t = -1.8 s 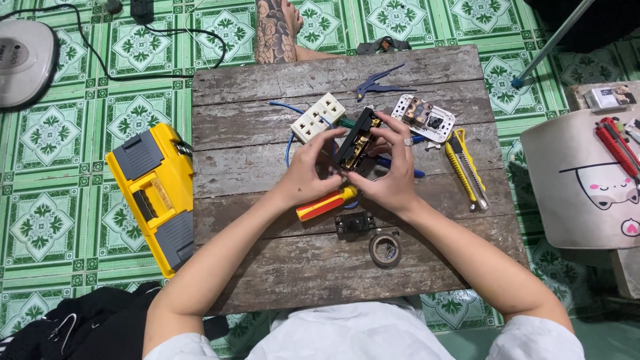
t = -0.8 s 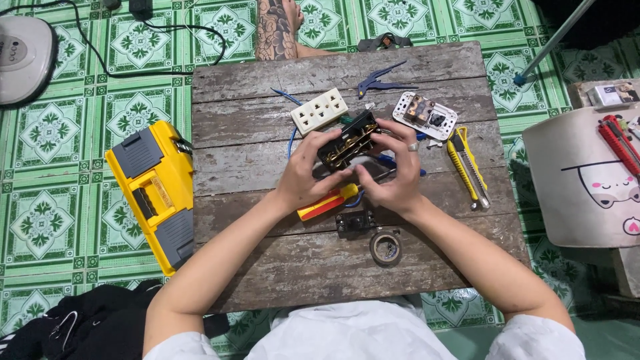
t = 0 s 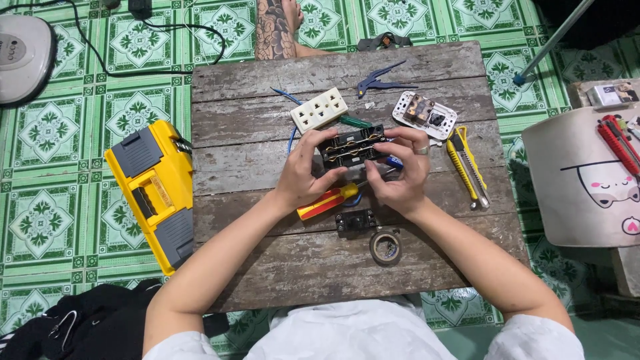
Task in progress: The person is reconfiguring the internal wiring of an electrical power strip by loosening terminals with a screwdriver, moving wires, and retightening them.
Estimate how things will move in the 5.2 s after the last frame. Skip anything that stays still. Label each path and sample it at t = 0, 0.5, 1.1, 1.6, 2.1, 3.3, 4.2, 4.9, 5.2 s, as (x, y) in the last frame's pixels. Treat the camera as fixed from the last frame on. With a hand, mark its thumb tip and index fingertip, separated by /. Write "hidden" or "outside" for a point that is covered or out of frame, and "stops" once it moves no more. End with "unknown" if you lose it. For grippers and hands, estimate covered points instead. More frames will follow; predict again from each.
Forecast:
black power strip base with brass contacts: (352, 147) (352, 145) (342, 162) (342, 165) (340, 167) (337, 171) (328, 168) (324, 173) (324, 173)
left hand: (348, 169)/(338, 130) (349, 162)/(342, 130) (347, 170)/(344, 141) (352, 175)/(349, 146) (354, 180)/(350, 152) (355, 181)/(347, 161) (269, 359)/outside outside outside
right hand: (365, 158)/(376, 146) (363, 151)/(366, 141) (359, 165)/(350, 149) (359, 167)/(350, 149) (356, 171)/(351, 166) (352, 169)/(353, 166) (354, 171)/(350, 169) (346, 176)/(346, 173) (346, 176)/(347, 172)

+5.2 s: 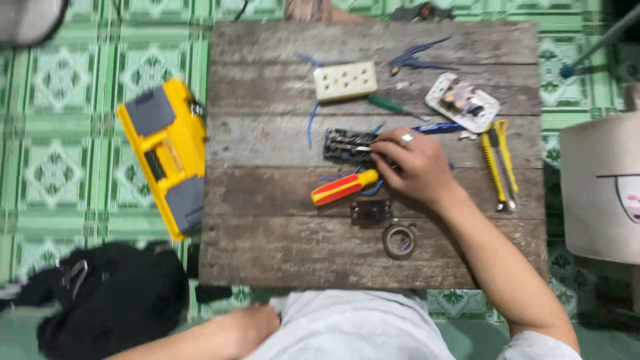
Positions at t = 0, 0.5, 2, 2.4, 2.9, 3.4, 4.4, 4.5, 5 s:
black power strip base with brass contacts: (351, 146) (357, 145) (361, 140) (360, 141) (365, 142) (372, 146) (364, 153) stops
left hand: (262, 340)/(259, 334) (369, 118)/(369, 115) (344, 156)/(349, 131) (338, 152)/(348, 135) (352, 146)/(350, 142) (363, 147)/(360, 149) (366, 163)/(366, 151) (368, 163)/(366, 151) (361, 157)/(363, 150)
right hand: (374, 152)/(377, 147) (376, 153)/(377, 147) (386, 145)/(383, 143) (383, 145)/(381, 143) (378, 149)/(380, 142) (371, 150)/(375, 144) (375, 147)/(375, 148) stops

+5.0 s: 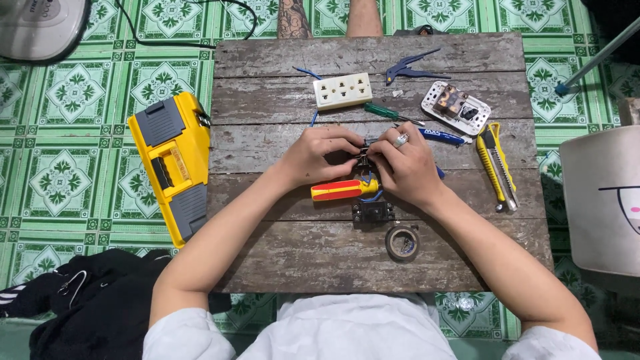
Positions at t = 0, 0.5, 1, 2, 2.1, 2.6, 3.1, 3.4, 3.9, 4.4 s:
black power strip base with brass contacts: (360, 157) (358, 158) (367, 153) (381, 152) (382, 154) (384, 152) (373, 156) (366, 151) stops
small green screwdriver: (391, 114) (391, 114) (391, 114) (391, 114) (390, 116) (406, 95) (373, 116) (363, 122) (363, 120) (363, 126)
left hand: (355, 160)/(357, 153) (354, 162)/(356, 151) (354, 159)/(355, 151) (356, 159)/(359, 146) (355, 160)/(360, 141) (355, 157)/(362, 132) (355, 158)/(361, 133) (355, 158)/(359, 134) stops
right hand: (369, 150)/(369, 152) (369, 155)/(371, 158) (369, 162)/(376, 163) (413, 118)/(407, 112) (409, 121)/(406, 115) (413, 103)/(414, 100) (357, 136)/(363, 121) (354, 137)/(351, 120) (360, 130)/(366, 123) (360, 130)/(361, 122)

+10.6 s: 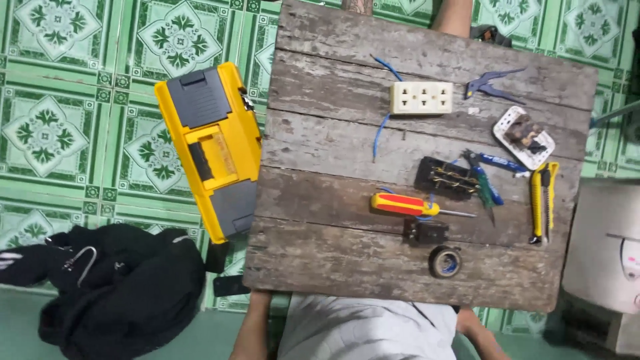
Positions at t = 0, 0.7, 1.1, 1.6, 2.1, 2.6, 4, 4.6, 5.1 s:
weathered wooden table: (420, 163) (420, 163) (424, 175) (419, 161) (422, 151) (431, 163) (446, 179) (473, 188) (473, 188)
left hand: (205, 266)/(202, 270) (216, 263)/(221, 265) (275, 240)/(260, 219) (269, 223)/(250, 198) (271, 193)/(250, 164) (266, 191)/(253, 165) (280, 222)/(253, 194) (388, 142)/(404, 129) (430, 174)/(446, 172)
right hand: (443, 349)/(451, 342) (605, 228)/(595, 209) (587, 236)/(595, 206) (578, 224)/(592, 200) (585, 204)/(604, 178) (595, 213)/(616, 185) (587, 233)/(605, 202) (568, 212)/(562, 207) (464, 239)/(463, 227)

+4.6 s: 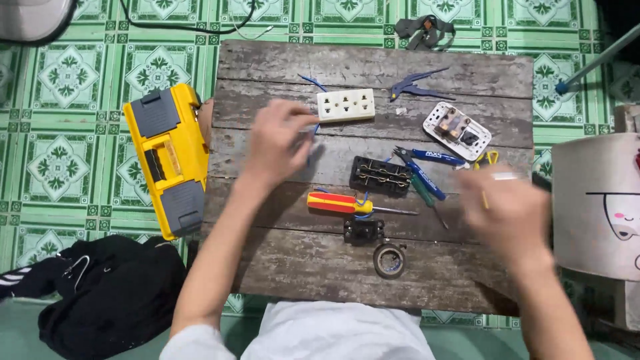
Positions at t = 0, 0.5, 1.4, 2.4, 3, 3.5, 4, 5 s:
black power strip base with brass contacts: (380, 177) (380, 177) (375, 164) (389, 163) (381, 165) (375, 164) (376, 162) (380, 159)
red and yellow screwdriver: (340, 203) (340, 203) (406, 147) (338, 207) stops
blue-handled wire cutters: (423, 165) (423, 165) (423, 165) (429, 155) (424, 159) (410, 172) (407, 173) (427, 147)
left hand: (309, 134)/(317, 121) (344, 157)/(359, 154) (366, 180)/(367, 156) (363, 175)/(368, 151) (363, 180)/(365, 154) (363, 179)/(372, 156) (363, 179)/(372, 153) (360, 174)/(365, 144)
right hand: (469, 179)/(461, 175) (389, 214)/(389, 204) (402, 184)/(407, 183) (425, 173)/(434, 159) (425, 177)/(429, 158) (404, 173)/(412, 158) (402, 175)/(406, 159) (423, 152)/(427, 142)

